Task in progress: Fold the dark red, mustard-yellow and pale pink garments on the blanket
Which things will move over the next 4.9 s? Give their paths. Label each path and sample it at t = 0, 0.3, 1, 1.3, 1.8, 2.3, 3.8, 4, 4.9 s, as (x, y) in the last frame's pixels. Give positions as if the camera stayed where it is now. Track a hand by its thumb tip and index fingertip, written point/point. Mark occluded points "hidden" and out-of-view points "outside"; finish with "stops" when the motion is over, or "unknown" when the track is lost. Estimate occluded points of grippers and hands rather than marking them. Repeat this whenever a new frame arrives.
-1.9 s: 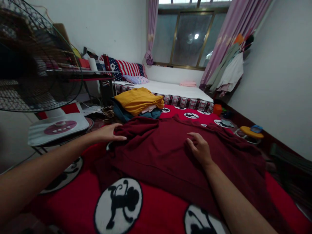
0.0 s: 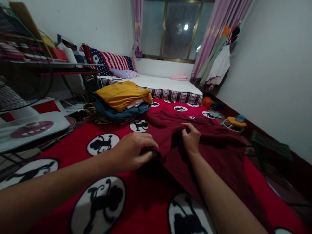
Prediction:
dark red sweatshirt: (197, 157) (199, 155) (190, 155) (190, 152) (184, 147) (182, 146) (188, 151) (190, 153) (188, 151)
left hand: (153, 155)/(158, 157) (157, 166)/(164, 172) (164, 136)/(164, 138) (164, 140)/(166, 140) (164, 141)/(166, 141) (164, 139)/(167, 131) (165, 140)/(175, 133) (170, 148)/(179, 148) (154, 112)/(154, 111)
right hand: (183, 128)/(180, 125) (185, 130)/(181, 126) (194, 132)/(195, 127) (212, 129)/(211, 127) (166, 114)/(166, 112) (170, 105)/(167, 108) (180, 134)/(180, 134) (180, 137)/(180, 137) (151, 160)/(149, 154)

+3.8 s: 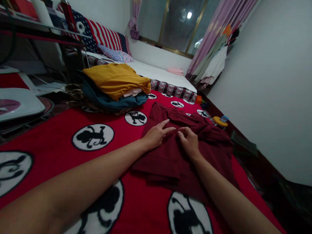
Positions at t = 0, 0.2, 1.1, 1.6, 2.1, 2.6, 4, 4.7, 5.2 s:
dark red sweatshirt: (185, 148) (187, 150) (192, 150) (194, 152) (194, 149) (190, 150) (184, 141) (177, 134) (178, 136)
left hand: (164, 135)/(174, 129) (168, 143)/(177, 144) (158, 105)/(158, 104) (166, 113)/(167, 111) (161, 124)/(165, 118) (162, 137)/(169, 140) (173, 148)/(175, 147) (173, 149)/(175, 148) (176, 157)/(177, 148)
right hand: (179, 130)/(178, 130) (179, 133)/(178, 133) (152, 157)/(150, 151) (152, 152)/(150, 149) (160, 148)/(156, 143) (186, 135)/(185, 130) (184, 110)/(183, 106) unknown

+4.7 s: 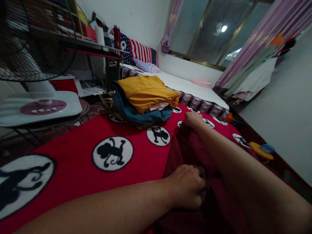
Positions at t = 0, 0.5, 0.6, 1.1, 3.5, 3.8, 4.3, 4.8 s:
dark red sweatshirt: (212, 172) (213, 175) (216, 177) (221, 191) (235, 205) (231, 201) (224, 195) (219, 194)
left hand: (205, 195)/(208, 192) (211, 213)/(210, 194) (212, 210)/(211, 193) (199, 164)/(203, 156) (203, 196)/(209, 178) (193, 150)/(193, 137) (177, 143)/(173, 128) (177, 145)/(178, 133)

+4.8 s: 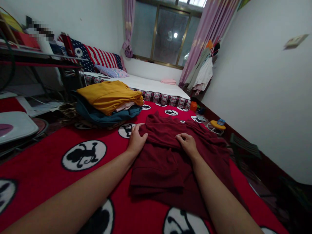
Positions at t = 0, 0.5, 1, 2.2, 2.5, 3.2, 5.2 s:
left hand: (145, 133)/(144, 124) (146, 134)/(147, 126) (146, 134)/(148, 127) (126, 108)/(126, 105) (162, 125)/(166, 117) (155, 140)/(154, 138) unknown
right hand: (177, 135)/(176, 138) (177, 136)/(176, 138) (177, 136)/(176, 138) (152, 148)/(151, 138) (174, 124)/(171, 124) (179, 129)/(179, 126) (155, 145)/(157, 143)

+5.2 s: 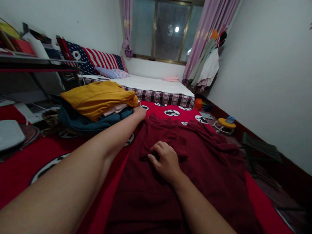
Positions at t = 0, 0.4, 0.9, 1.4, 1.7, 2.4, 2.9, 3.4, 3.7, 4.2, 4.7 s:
dark red sweatshirt: (181, 168) (180, 173) (183, 169) (184, 174) (179, 177) (181, 174) (179, 182) (172, 176) (169, 177) (165, 177) (159, 171)
right hand: (148, 155)/(151, 153) (148, 155)/(150, 152) (166, 145)/(167, 137) (171, 142)/(170, 138) (194, 134)/(193, 130) (231, 135)/(234, 136) (192, 104)/(191, 97) (212, 194)/(213, 173) (221, 213)/(213, 184) (210, 198)/(204, 177) (187, 139)/(186, 137)

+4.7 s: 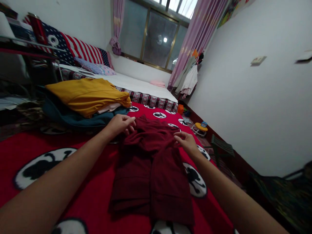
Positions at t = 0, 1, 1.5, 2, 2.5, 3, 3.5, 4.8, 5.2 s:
left hand: (134, 119)/(134, 126) (124, 114)/(130, 101) (148, 144)/(150, 136) (133, 131)/(134, 125) (144, 140)/(144, 132) (160, 170)/(166, 154) (173, 181)/(174, 164) (173, 184)/(177, 172) (158, 172)/(161, 172)
right hand: (174, 136)/(173, 135) (151, 135)/(151, 126) (167, 130)/(173, 123) (173, 127)/(171, 127) (174, 130)/(176, 128) (172, 139)/(170, 135) (178, 138)/(177, 138) (155, 128)/(159, 122) (150, 138)/(149, 133)

